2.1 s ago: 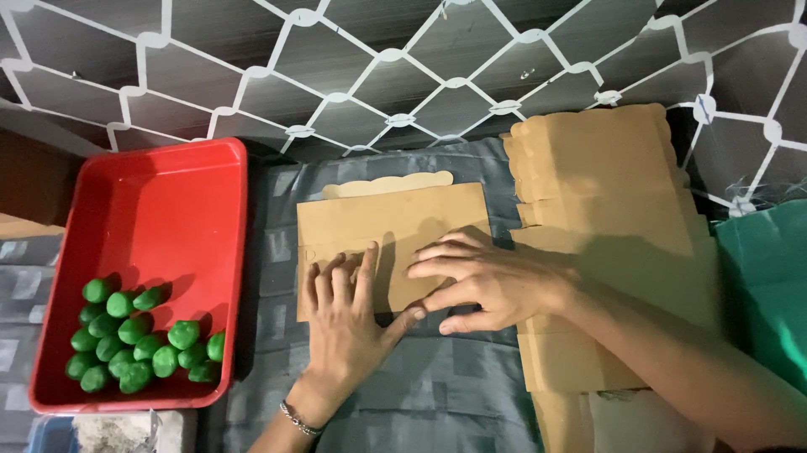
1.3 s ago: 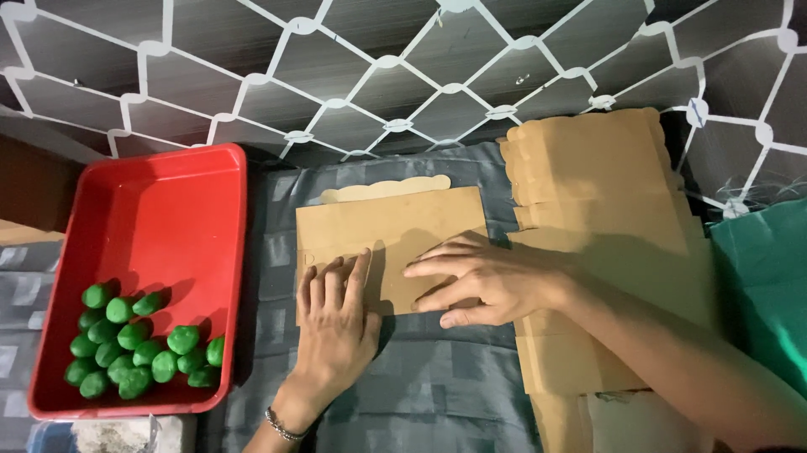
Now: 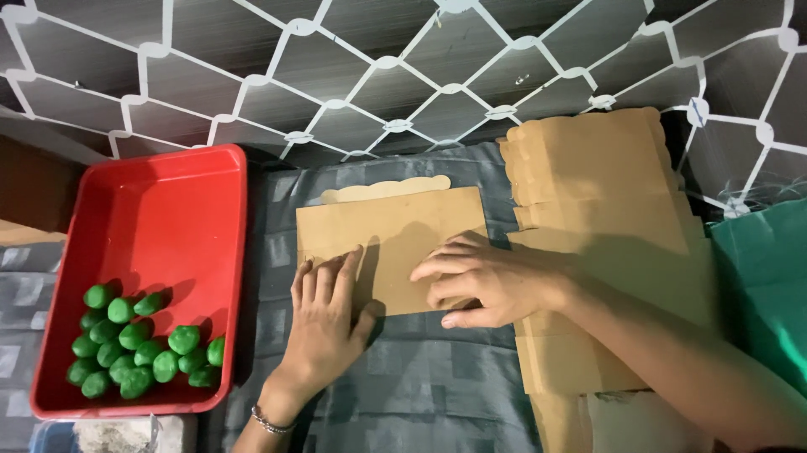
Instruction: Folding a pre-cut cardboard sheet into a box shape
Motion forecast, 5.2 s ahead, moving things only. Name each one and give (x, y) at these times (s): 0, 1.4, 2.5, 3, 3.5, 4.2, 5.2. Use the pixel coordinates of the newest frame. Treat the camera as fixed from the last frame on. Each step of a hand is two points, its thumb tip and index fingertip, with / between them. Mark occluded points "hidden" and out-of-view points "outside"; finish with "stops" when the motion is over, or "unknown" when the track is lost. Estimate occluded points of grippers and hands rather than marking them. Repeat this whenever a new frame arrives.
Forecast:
left hand: (374, 306)/(357, 251) (380, 299)/(371, 261) (399, 303)/(373, 265) (397, 301)/(373, 264) (390, 301)/(373, 264) (394, 301)/(372, 264) (383, 300)/(374, 265)
right hand: (441, 320)/(447, 310) (438, 336)/(407, 306) (436, 328)/(407, 308) (436, 330)/(427, 312) (436, 334)/(413, 313) (435, 328)/(422, 312) (433, 320)/(437, 301)

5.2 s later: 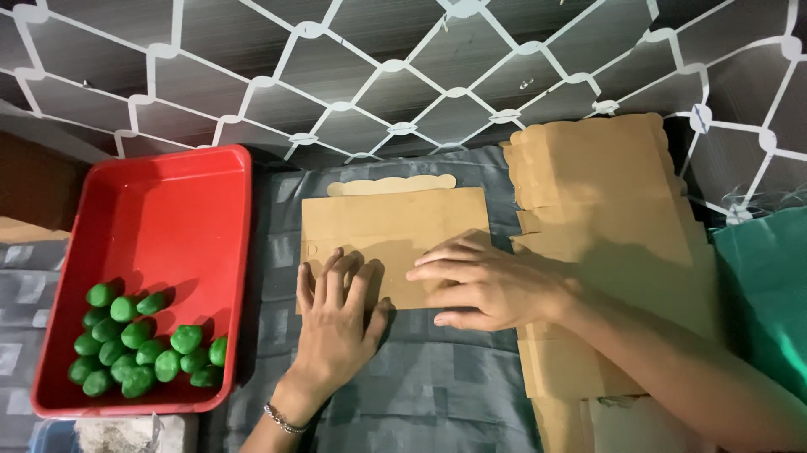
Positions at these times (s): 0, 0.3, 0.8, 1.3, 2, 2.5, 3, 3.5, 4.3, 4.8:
left hand: (385, 302)/(376, 266) (385, 299)/(375, 267) (378, 299)/(374, 266) (384, 297)/(384, 267) (384, 299)/(382, 269) (361, 297)/(378, 271) (379, 301)/(369, 252) (359, 302)/(385, 267) (348, 315)/(367, 259) (367, 308)/(377, 254)
right hand: (435, 322)/(439, 303) (436, 322)/(435, 306) (434, 323)/(450, 309) (435, 324)/(423, 309) (439, 313)/(438, 306) (426, 297)/(421, 281) (429, 301)/(424, 273) (439, 306)/(414, 284) (419, 307)/(419, 272) (433, 301)/(421, 283)

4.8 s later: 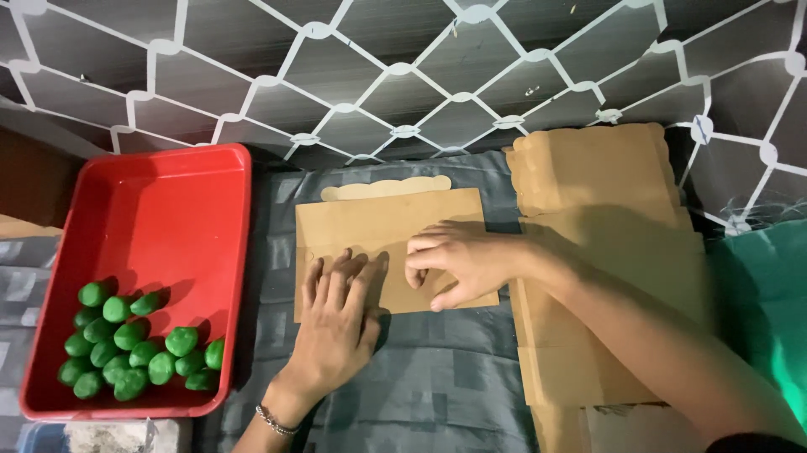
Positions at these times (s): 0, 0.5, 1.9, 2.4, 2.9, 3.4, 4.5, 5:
left hand: (369, 312)/(380, 258) (383, 312)/(380, 255) (386, 311)/(378, 270) (350, 310)/(374, 266) (359, 311)/(372, 263) (352, 310)/(367, 260) (373, 306)/(365, 254) (355, 309)/(359, 255)
right hand: (435, 306)/(423, 288) (426, 299)/(428, 281) (428, 303)/(427, 287) (443, 295)/(428, 287) (423, 295)/(430, 288) (441, 296)/(429, 289) (423, 304)/(429, 287) (443, 290)/(431, 292)

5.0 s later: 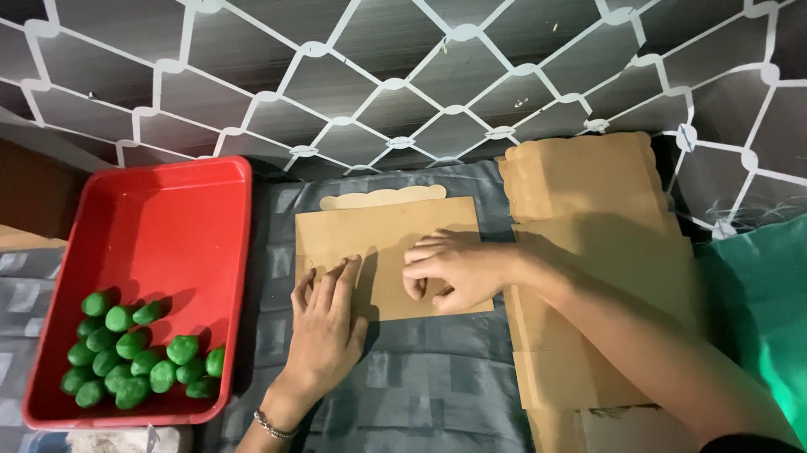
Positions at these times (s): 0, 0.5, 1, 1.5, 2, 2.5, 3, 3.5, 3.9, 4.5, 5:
left hand: (353, 316)/(356, 263) (393, 313)/(370, 257) (359, 309)/(384, 269) (360, 314)/(378, 266) (353, 321)/(355, 257) (393, 315)/(354, 252) (342, 328)/(354, 263) (349, 323)/(357, 263) (367, 312)/(357, 262) (388, 315)/(363, 260) (371, 310)/(363, 263)
right hand: (438, 295)/(427, 297) (415, 313)/(420, 297) (438, 298)/(427, 295) (434, 303)/(427, 294) (418, 320)/(423, 291) (432, 313)/(423, 291) (432, 307)/(423, 294) (433, 303)/(427, 294) (425, 309)/(426, 294) (428, 311)/(423, 298) (419, 309)/(426, 293)

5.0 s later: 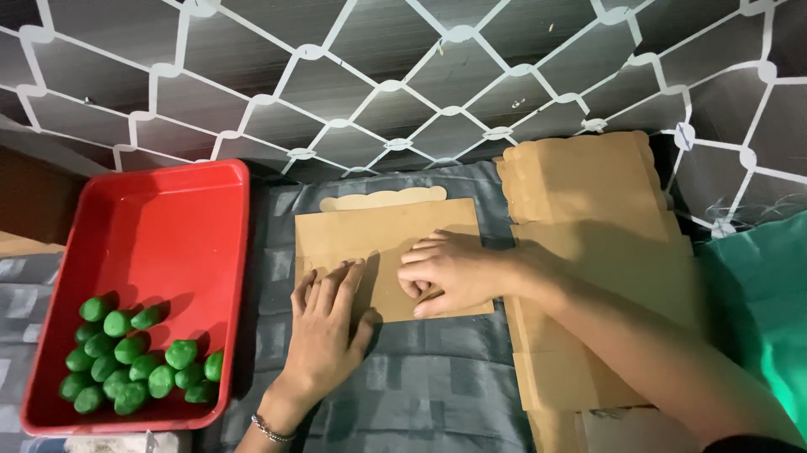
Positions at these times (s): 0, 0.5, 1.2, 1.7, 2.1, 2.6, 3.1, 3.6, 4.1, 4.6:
left hand: (370, 313)/(361, 265) (358, 307)/(362, 265) (387, 317)/(360, 264) (371, 309)/(356, 263) (373, 310)/(356, 263) (379, 311)/(359, 262) (369, 308)/(359, 264) (383, 314)/(362, 263) (379, 311)/(362, 264) (351, 323)/(356, 263)
right hand: (418, 311)/(424, 295) (430, 295)/(425, 299) (430, 298)/(420, 297) (411, 321)/(411, 291) (414, 321)/(415, 295) (435, 300)/(426, 298) (421, 313)/(409, 318) (423, 313)/(413, 323) (426, 301)/(415, 321) (439, 304)/(422, 309)

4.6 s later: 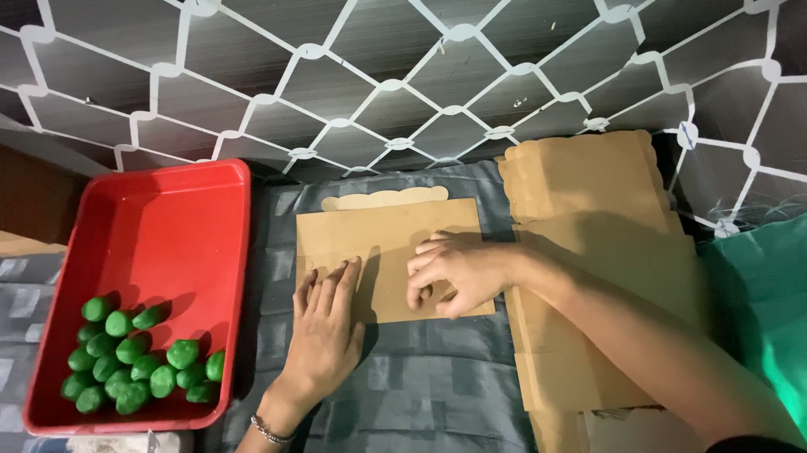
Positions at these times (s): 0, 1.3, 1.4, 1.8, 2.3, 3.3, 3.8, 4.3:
left hand: (352, 323)/(357, 263) (376, 316)/(358, 263) (390, 316)/(358, 261) (385, 311)/(360, 262) (381, 311)/(361, 261) (356, 325)/(354, 262) (389, 316)/(354, 260) (390, 317)/(360, 262)
right hand: (441, 304)/(423, 309) (422, 314)/(403, 288) (419, 318)/(399, 288) (418, 320)/(397, 289) (435, 305)/(394, 292) (422, 312)/(387, 286) (428, 308)/(386, 293) (422, 311)/(394, 292)

